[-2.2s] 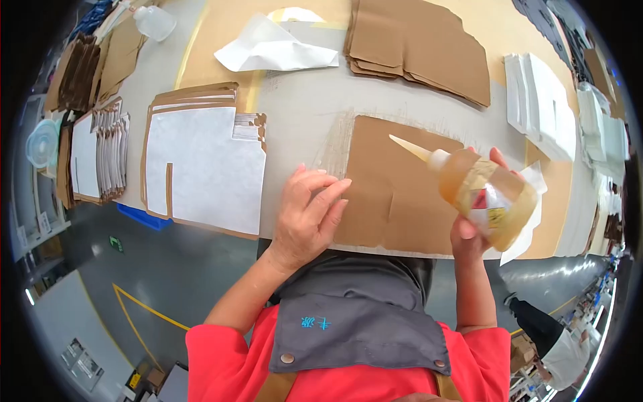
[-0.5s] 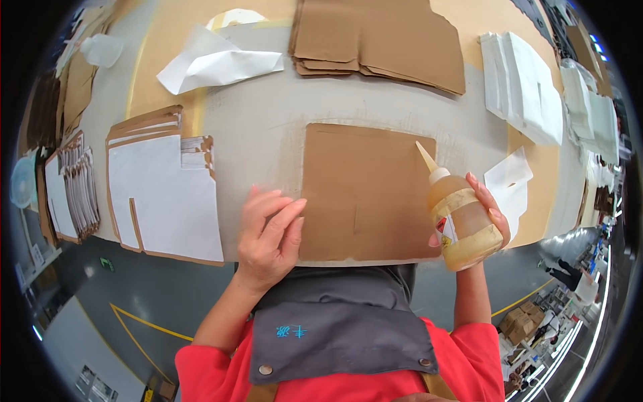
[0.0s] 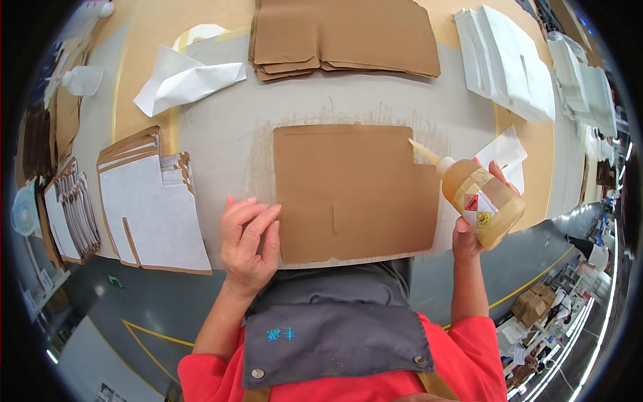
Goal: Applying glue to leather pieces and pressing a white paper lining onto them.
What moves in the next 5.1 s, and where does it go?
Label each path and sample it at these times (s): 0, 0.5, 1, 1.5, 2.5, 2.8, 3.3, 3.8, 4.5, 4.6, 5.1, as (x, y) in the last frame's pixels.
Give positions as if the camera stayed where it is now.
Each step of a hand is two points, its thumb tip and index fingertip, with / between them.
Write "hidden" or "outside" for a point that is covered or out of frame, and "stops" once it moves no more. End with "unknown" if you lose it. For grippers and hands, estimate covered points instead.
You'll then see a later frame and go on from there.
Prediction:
amber glue squeeze bottle: (479, 200) (476, 230) (491, 235) (481, 270) (459, 269) (441, 268) (473, 234) (404, 253) (429, 258) (429, 265) (435, 294)
left hand: (271, 224)/(276, 210) (270, 221)/(276, 207) (265, 218)/(272, 205) (263, 212)/(270, 199) (264, 211)/(270, 197) (266, 210)/(272, 197) stops
right hand: (457, 229)/(506, 174) (438, 262)/(500, 213) (472, 259)/(517, 216) (463, 293)/(507, 250) (464, 289)/(474, 252) (442, 291)/(459, 245) (489, 266)/(479, 209) (363, 291)/(429, 229) (413, 298)/(460, 216) (410, 306)/(458, 226) (409, 330)/(467, 265)

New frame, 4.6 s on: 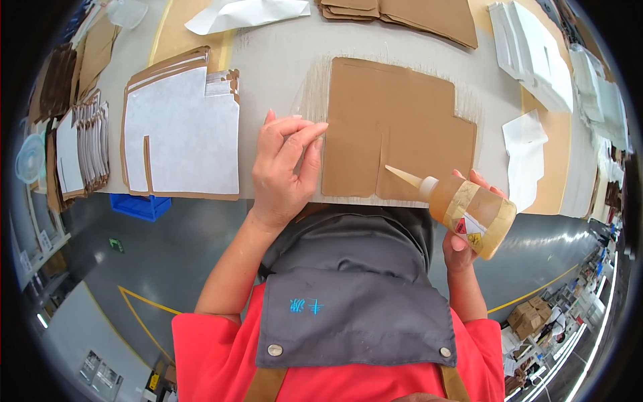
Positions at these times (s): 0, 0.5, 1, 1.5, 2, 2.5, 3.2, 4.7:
amber glue squeeze bottle: (469, 212) (473, 243) (476, 156) (471, 188) (444, 200) (468, 91) (454, 134) hidden
left hand: (315, 141)/(323, 128) (312, 141)/(322, 127) (316, 142)/(325, 130) (314, 139)/(325, 127) (315, 138)/(326, 126) (315, 144)/(322, 130) (315, 140)/(324, 128) (283, 141)/(298, 128)
right hand: (453, 251)/(493, 180) (446, 285)/(503, 218) (481, 178)/(493, 126) (474, 221)/(484, 156) (441, 238)/(459, 165) (484, 102)/(468, 63) (463, 147)/(458, 99) (551, 133)/(561, 134)

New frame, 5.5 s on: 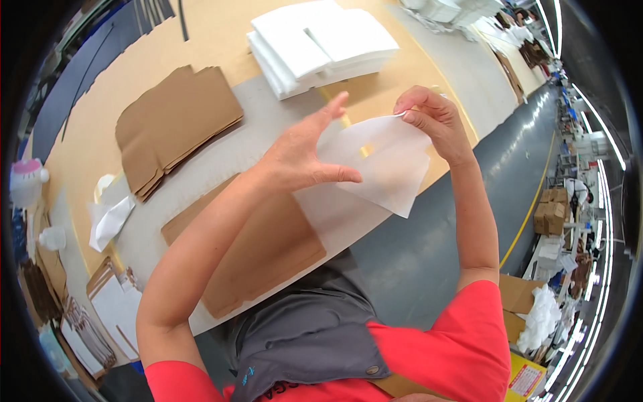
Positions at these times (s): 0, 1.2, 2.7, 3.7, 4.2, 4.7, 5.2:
white paper lining sheet: (382, 161) (211, 217) (250, 243) (248, 239) (248, 240) (248, 240) (257, 239)
left hand: (353, 156)/(343, 96) (117, 279)/(154, 234) (184, 252)/(203, 235) (203, 269)/(204, 243) (213, 282)/(218, 258) (219, 296)/(232, 280) (238, 323)/(257, 314)
right hand: (402, 115)/(402, 113) (307, 214)/(277, 204) (299, 221)/(296, 202) (300, 219)/(295, 197) (302, 218)/(298, 196) stops

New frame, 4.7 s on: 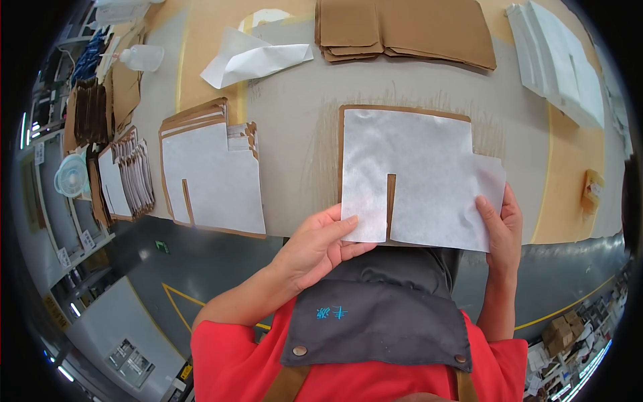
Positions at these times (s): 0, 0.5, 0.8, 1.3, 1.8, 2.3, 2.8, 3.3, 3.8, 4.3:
left hand: (357, 218)/(371, 204) (360, 256)/(377, 253) (351, 208)/(378, 191) (368, 161)/(400, 140) (447, 196)/(472, 180) (355, 198)/(387, 189) (344, 229)/(369, 223) (371, 141)/(355, 94) (389, 250)/(399, 199) (373, 169)/(339, 114)
right hand: (480, 196)/(481, 171) (482, 197)/(484, 174) (483, 199)/(488, 176) (482, 203)/(496, 176) (484, 216)/(504, 189) (447, 248)/(450, 231) (423, 244)/(422, 222) (440, 156)/(471, 108) (464, 141)/(480, 103) (457, 124)/(471, 113)

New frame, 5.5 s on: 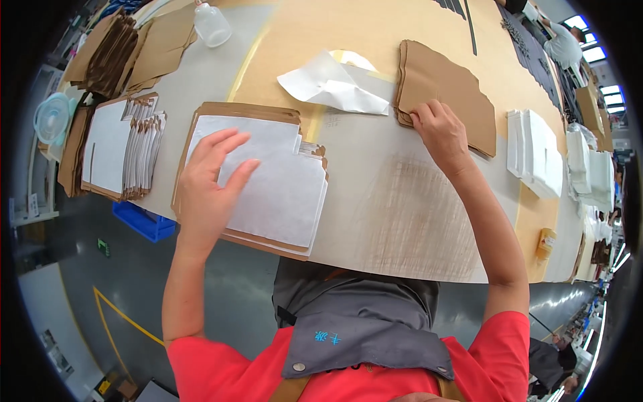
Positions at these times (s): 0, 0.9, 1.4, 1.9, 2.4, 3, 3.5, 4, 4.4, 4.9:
amber glue squeeze bottle: (546, 242) (546, 242) (546, 242) (546, 242) (545, 238) (554, 245) (493, 211) (463, 214) (460, 226) (486, 237)
brown notched leather piece: (447, 95) (473, 98) (453, 192) (433, 221) stops
left hand: (251, 162)/(245, 134) (473, 73)/(470, 69) (433, 163)/(431, 141) (390, 212)/(399, 191) (403, 289)/(427, 251) (410, 223)/(415, 177) (394, 249)/(392, 226) (396, 254)/(394, 231) (394, 254)/(393, 231) (391, 253)/(389, 232)
right hand: (419, 116)/(422, 117) (485, 128)/(499, 119) (496, 205)/(487, 194) (471, 235)/(478, 222) (542, 238)/(551, 239) (560, 264)/(555, 233) (487, 232)/(501, 186) (431, 250)/(481, 196) (428, 253)/(476, 213) (452, 256)/(503, 229)

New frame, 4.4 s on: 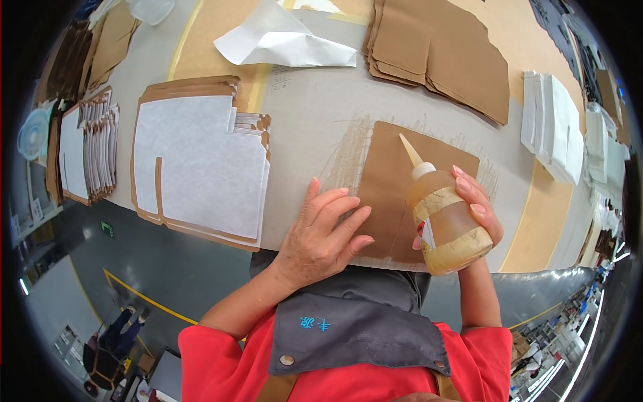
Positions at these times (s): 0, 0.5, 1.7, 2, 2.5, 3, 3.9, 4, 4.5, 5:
amber glue squeeze bottle: (447, 221) (483, 234) (513, 263) (508, 280) (488, 311) (472, 296) (464, 264) (461, 265) (474, 274) (486, 260)
left hand: (366, 239)/(366, 212) (363, 239)/(361, 212) (348, 228)/(350, 208) (346, 223)/(348, 204) unknown
right hand: (407, 244)/(471, 207) (438, 246)/(506, 227) (486, 276)/(530, 251) (493, 291)/(527, 263) (471, 324)/(505, 297) (469, 311)/(486, 279) (424, 299)/(492, 235) (419, 299)/(488, 239) (456, 303)/(498, 243) (483, 287)/(501, 228)

